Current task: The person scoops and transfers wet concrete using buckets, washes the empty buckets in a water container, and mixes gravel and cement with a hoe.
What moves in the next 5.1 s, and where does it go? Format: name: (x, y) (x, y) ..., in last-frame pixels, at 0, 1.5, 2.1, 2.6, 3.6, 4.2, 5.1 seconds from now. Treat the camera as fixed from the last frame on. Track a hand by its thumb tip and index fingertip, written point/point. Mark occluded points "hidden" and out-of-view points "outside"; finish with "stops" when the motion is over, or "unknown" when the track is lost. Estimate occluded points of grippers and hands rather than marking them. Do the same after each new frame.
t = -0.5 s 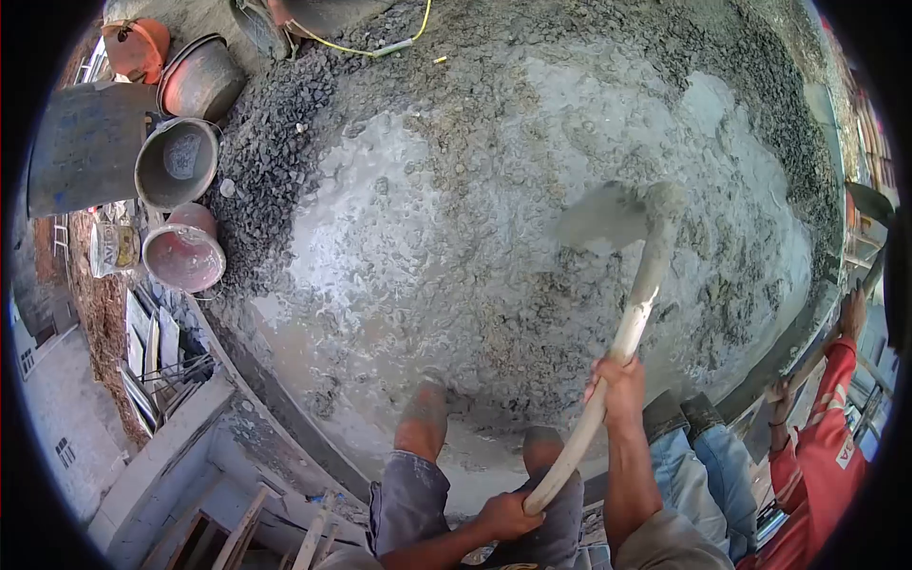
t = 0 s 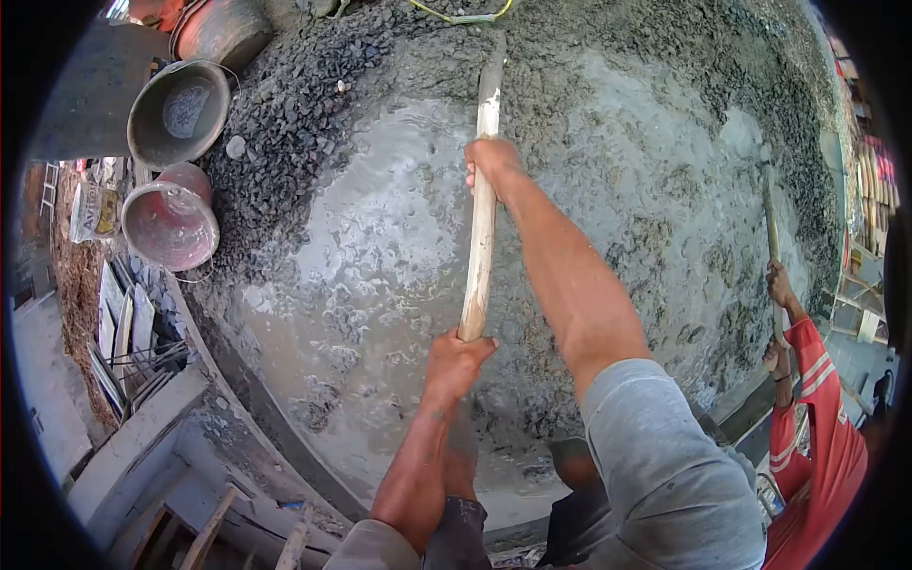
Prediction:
hoe with pale wooden handle: (486, 192) (560, 293) (722, 379) (566, 463) (566, 482) (703, 379) (595, 513)
left hand: (486, 343)/(474, 349) (586, 441)/(578, 450) (611, 526)/(602, 509) outside/(428, 557) outside (625, 457)/(624, 443) outside
right hand: (466, 155)/(465, 157) (545, 241)/(543, 234) (699, 395)/(697, 395) (541, 469)/(537, 473) (549, 502)/(549, 499) (708, 352)/(705, 353) (577, 539)/(580, 537)

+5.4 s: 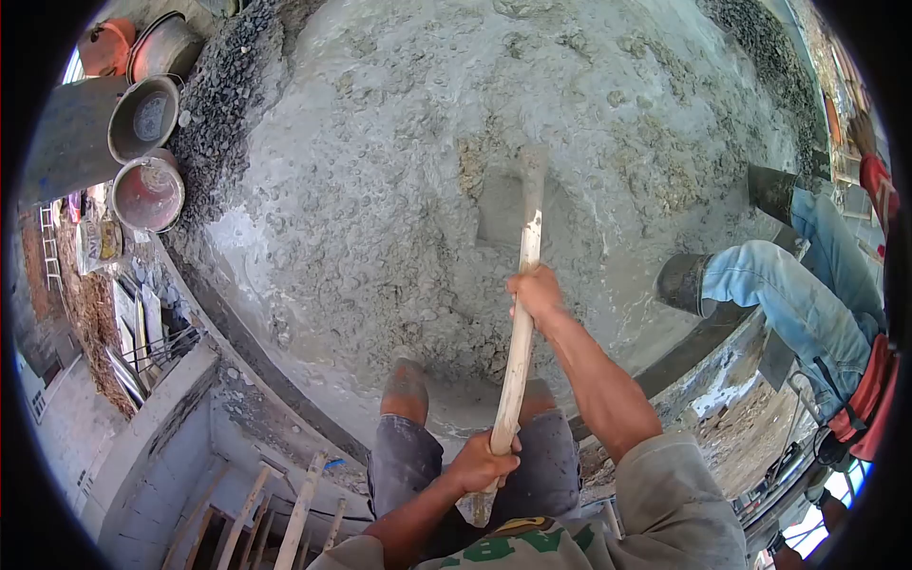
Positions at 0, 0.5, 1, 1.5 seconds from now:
hoe with pale wooden handle: (526, 292) (429, 120) (531, 353) (264, 246)
left hand: (518, 463)/(517, 453) (406, 261)/(407, 248) (554, 513)/(553, 493) (343, 360)/(339, 350)
right hand: (513, 284)/(517, 283) (429, 94)/(432, 96) (524, 379)/(526, 378) (266, 239)/(272, 240)

